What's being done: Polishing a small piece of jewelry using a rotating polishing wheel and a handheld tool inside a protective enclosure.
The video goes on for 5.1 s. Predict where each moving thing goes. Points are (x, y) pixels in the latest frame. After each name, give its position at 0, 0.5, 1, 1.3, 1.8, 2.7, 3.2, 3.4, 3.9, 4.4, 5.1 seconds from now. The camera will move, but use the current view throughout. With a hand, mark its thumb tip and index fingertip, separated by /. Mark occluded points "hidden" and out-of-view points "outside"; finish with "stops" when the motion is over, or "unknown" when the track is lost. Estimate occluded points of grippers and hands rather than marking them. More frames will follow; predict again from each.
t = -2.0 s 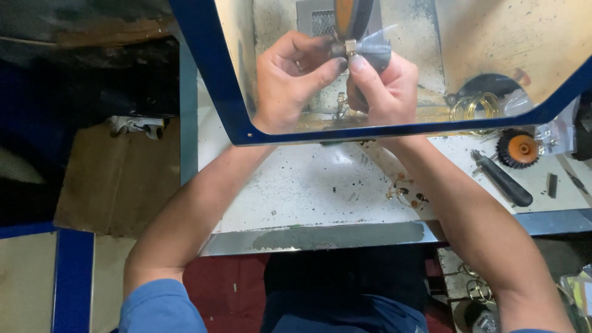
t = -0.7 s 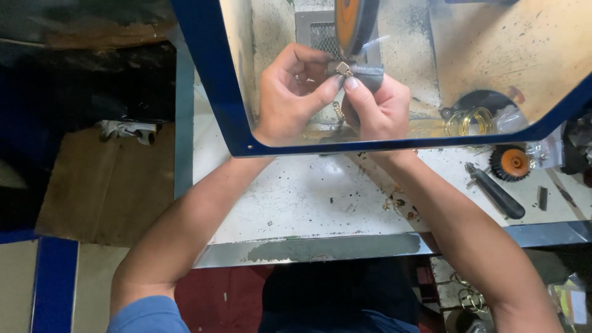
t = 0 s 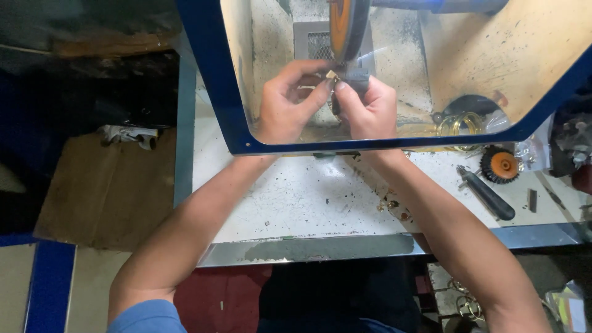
gold chain bracelet: (331, 78) (338, 90) (337, 80) (338, 81) (340, 77) (342, 89) (340, 87) (339, 94) (338, 87) (339, 86) (345, 87)
left hand: (331, 85)/(329, 65) (333, 85)/(327, 67) (333, 70)/(326, 62) (333, 71)/(326, 64) (331, 73)/(324, 67) (338, 91)/(340, 72) (334, 80)/(332, 67) (334, 71)/(332, 61) (335, 70)/(332, 59) (333, 70)/(330, 61) (339, 86)/(338, 77)
right hand: (339, 83)/(335, 97) (341, 90)/(372, 63) (337, 70)/(374, 47) (338, 72)/(371, 57) (338, 71)/(376, 49) (351, 87)/(378, 42) (341, 84)/(384, 54) (341, 72)/(381, 49) (340, 70)/(380, 61) (338, 71)/(381, 58) (348, 89)/(370, 68)

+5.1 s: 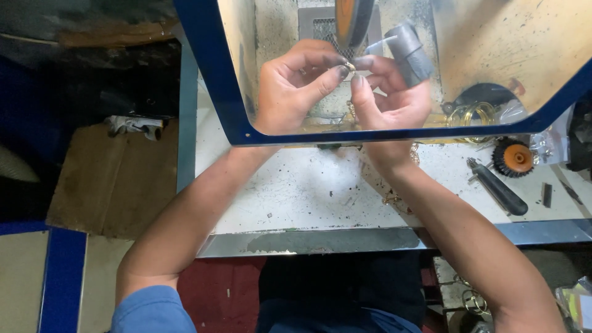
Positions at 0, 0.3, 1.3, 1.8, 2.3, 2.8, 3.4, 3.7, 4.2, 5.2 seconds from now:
gold chain bracelet: (351, 74) (348, 63) (349, 55) (352, 63) (350, 58) (351, 54) (349, 76) (343, 76) (346, 70) (352, 80)
left hand: (344, 73)/(343, 63) (342, 68)/(342, 59) (338, 64)/(330, 42) (343, 75)/(336, 52) (343, 60)/(335, 45) (345, 64)/(334, 43) (349, 75)/(348, 60) (337, 72)/(344, 59) (337, 59)/(337, 48) (337, 54)/(335, 39)
right hand: (353, 76)/(377, 53) (346, 73)/(345, 88) (345, 58)/(351, 82) (352, 69)/(350, 88) (352, 55)/(354, 77) (351, 57)/(355, 89) (349, 82)/(352, 71) (342, 80)/(347, 72) (340, 72)/(341, 84) (344, 57)/(339, 78)

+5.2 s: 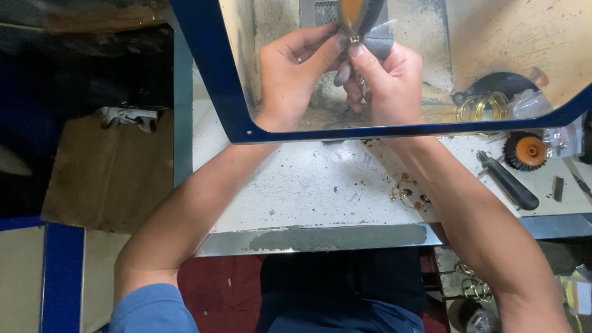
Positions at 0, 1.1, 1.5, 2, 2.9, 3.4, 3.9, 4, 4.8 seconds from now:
gold chain bracelet: (359, 69) (357, 47) (354, 42) (358, 51) (353, 74) (357, 72) (348, 54) (349, 66) (368, 64)
left hand: (343, 41)/(341, 24) (343, 43)/(338, 30) (341, 43)/(339, 31) (342, 44)/(338, 29) (343, 33)/(339, 23) (345, 38)/(341, 29) (312, 30)/(332, 35) (318, 36)/(333, 33) (332, 54)/(331, 29)
right hand: (351, 44)/(345, 67) (357, 50)/(350, 64) (355, 45)/(349, 66) (357, 65)/(355, 67) (354, 49)/(339, 50) (356, 53)/(341, 56) (355, 73)/(345, 72) (357, 84)/(351, 87) (400, 67)/(379, 76)

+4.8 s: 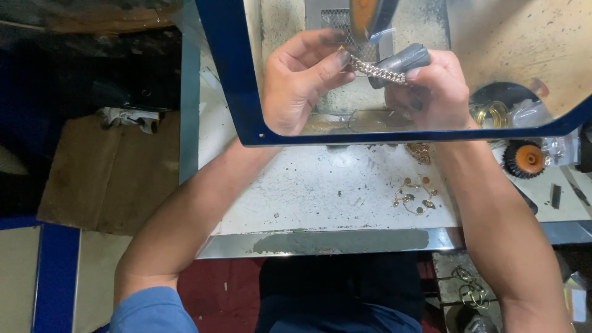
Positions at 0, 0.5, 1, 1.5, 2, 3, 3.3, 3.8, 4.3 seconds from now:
gold chain bracelet: (377, 71) (383, 68) (385, 68) (385, 62) (367, 54) (363, 51) (370, 55) (365, 71) (357, 58)
left hand: (343, 60)/(342, 36) (342, 57)/(345, 43) (344, 57)/(346, 47) (348, 65)/(346, 41) (332, 43)/(327, 27) (335, 50)/(336, 33) (335, 48)/(337, 35) (348, 60)/(347, 48) (353, 46)/(347, 37)
right hand: (407, 75)/(387, 83) (419, 75)/(404, 84) (421, 75)/(432, 87) (420, 71)/(395, 75) (390, 65)/(377, 51) (383, 58)/(379, 47) (388, 57)/(377, 53) (382, 74)/(385, 29) (363, 63)/(398, 36)

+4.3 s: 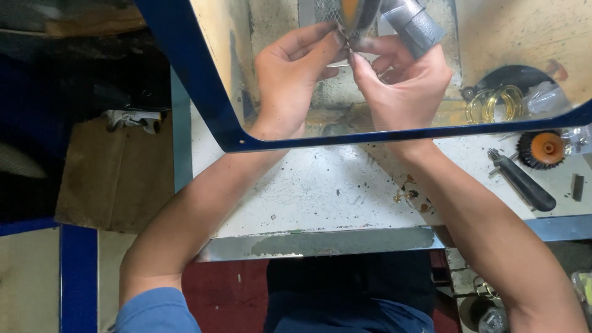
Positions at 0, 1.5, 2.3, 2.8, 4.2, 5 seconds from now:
left hand: (340, 35)/(336, 25) (344, 39)/(336, 28) (343, 50)/(332, 28) (344, 51)/(336, 44) (350, 52)/(343, 29) (345, 35)/(337, 24)
right hand: (354, 53)/(391, 21) (351, 47)/(383, 27) (351, 54)/(388, 23) (356, 53)/(390, 23) (354, 53)/(378, 39) (351, 45)/(391, 7)

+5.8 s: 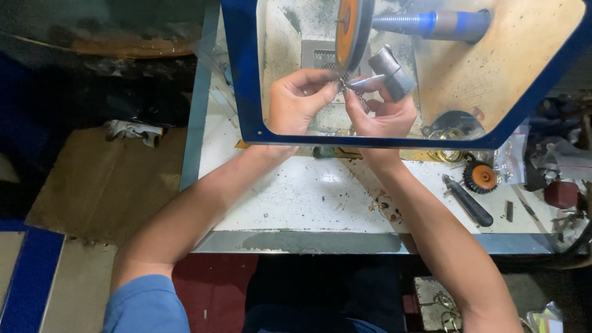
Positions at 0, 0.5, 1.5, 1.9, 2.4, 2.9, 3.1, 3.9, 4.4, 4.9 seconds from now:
gold chain bracelet: (346, 85) (347, 87) (353, 92) (351, 91) (345, 81) (355, 92) (356, 93) (339, 80) (324, 79) (312, 81)
left hand: (340, 88)/(337, 73) (339, 75)/(335, 76) (342, 90)/(340, 76) (340, 80)/(336, 77) (339, 75)/(335, 71) (343, 90)/(340, 74) (343, 90)/(339, 80) (338, 77)/(332, 73) (321, 74)/(319, 71) (311, 68)/(309, 66)
right hand: (346, 88)/(378, 60) (344, 85)/(367, 79) (350, 90)/(382, 59) (344, 87)/(364, 81) (342, 83)/(368, 76) (348, 90)/(371, 71) (349, 89)/(365, 76) (341, 84)/(366, 69) (335, 106)/(352, 87) (329, 167)/(329, 130)

